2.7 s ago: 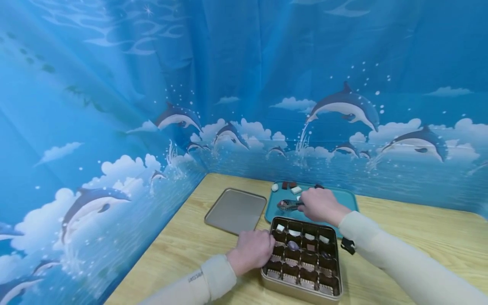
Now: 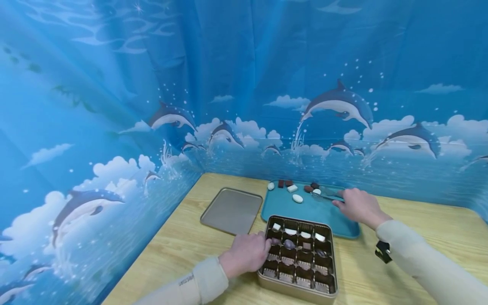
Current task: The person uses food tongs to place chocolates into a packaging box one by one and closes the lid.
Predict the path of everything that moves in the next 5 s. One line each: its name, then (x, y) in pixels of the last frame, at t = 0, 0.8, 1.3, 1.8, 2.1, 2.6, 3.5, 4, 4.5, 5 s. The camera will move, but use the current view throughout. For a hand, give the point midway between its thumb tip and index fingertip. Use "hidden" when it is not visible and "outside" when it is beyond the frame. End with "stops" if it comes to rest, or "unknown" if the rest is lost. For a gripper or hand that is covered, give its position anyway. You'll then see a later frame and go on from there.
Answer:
metal food tongs: (329, 197) (329, 195) (330, 199) (337, 209) (340, 218) (343, 239) (345, 252) (334, 217) (320, 203) (315, 200)
white oval chocolate: (316, 191) (317, 191) (317, 195) (320, 204) (319, 212) (320, 233) (320, 267) stops
right hand: (334, 199) (335, 205) (334, 207) (341, 213) (344, 222) (348, 242) (350, 255) (337, 223) (323, 207) (319, 209)

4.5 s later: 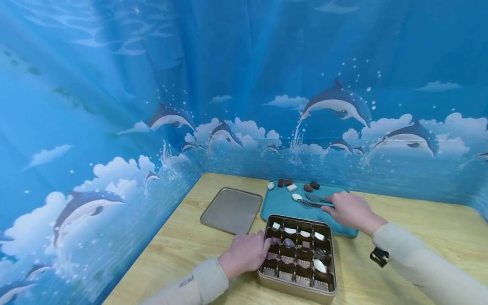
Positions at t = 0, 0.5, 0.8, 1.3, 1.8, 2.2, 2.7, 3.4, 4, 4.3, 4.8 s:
metal food tongs: (319, 202) (314, 199) (312, 201) (316, 202) (325, 208) (329, 223) (331, 248) (328, 230) (321, 197) (317, 195) (307, 190)
white oval chocolate: (297, 197) (297, 197) (297, 198) (298, 199) (304, 203) (303, 217) (303, 244) (304, 262) stops
right hand: (322, 206) (318, 208) (315, 206) (319, 207) (331, 211) (334, 225) (337, 251) (333, 232) (328, 201) (322, 197) (313, 193)

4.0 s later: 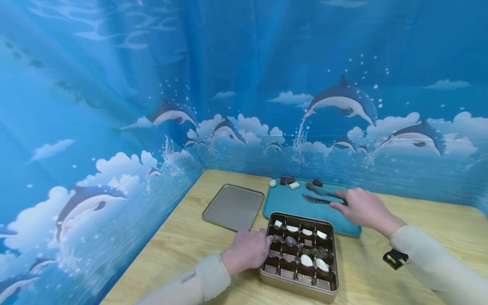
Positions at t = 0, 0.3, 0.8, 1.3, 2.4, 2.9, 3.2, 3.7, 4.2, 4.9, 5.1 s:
metal food tongs: (324, 196) (320, 193) (310, 189) (306, 186) (310, 192) (314, 208) (316, 228) (314, 250) (308, 236) (299, 197) (296, 192)
white rectangular chocolate: (294, 186) (294, 186) (294, 186) (294, 185) (294, 190) (293, 204) (291, 223) (288, 247) (289, 256) stops
right hand: (331, 200) (325, 196) (316, 192) (313, 197) (314, 199) (320, 211) (323, 229) (321, 251) (315, 237) (304, 201) (302, 198)

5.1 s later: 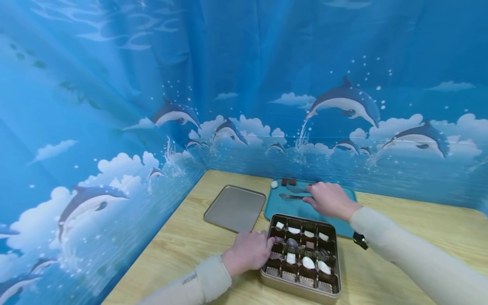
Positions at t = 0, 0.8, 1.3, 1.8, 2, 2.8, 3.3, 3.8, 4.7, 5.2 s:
metal food tongs: (298, 193) (287, 183) (285, 182) (285, 182) (286, 182) (288, 185) (297, 192) (304, 216) (303, 237) (326, 209)
white rounded chocolate: (274, 184) (274, 184) (274, 184) (274, 183) (275, 183) (277, 185) (282, 191) (284, 215) (275, 252) (275, 252)
right hand: (304, 199) (293, 188) (292, 187) (292, 188) (293, 190) (294, 190) (304, 197) (313, 216) (311, 237) (335, 212)

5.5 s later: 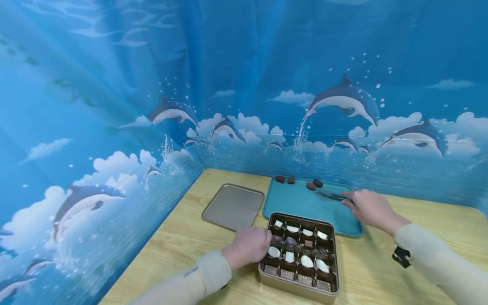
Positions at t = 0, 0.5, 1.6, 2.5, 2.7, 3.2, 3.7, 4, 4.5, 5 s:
metal food tongs: (334, 196) (337, 188) (339, 202) (340, 209) (340, 216) (346, 250) (347, 272) (345, 254) (336, 202) (331, 192)
dark oval chocolate: (318, 183) (318, 183) (320, 202) (320, 206) (317, 213) (321, 248) (322, 277) (324, 284) stops
right hand: (341, 200) (343, 190) (348, 207) (348, 213) (348, 219) (358, 251) (362, 278) (354, 256) (344, 206) (335, 197)

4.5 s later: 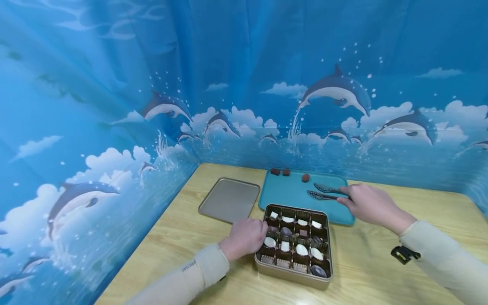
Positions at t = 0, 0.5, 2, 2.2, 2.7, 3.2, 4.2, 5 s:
metal food tongs: (329, 193) (325, 184) (320, 192) (322, 201) (322, 241) (320, 256) (304, 189) (298, 177)
brown oval chocolate: (306, 178) (306, 178) (304, 190) (303, 199) (301, 239) (300, 264) (301, 268) (301, 268)
right hand: (337, 197) (329, 188) (327, 197) (329, 204) (332, 241) (329, 256) (310, 191) (303, 176)

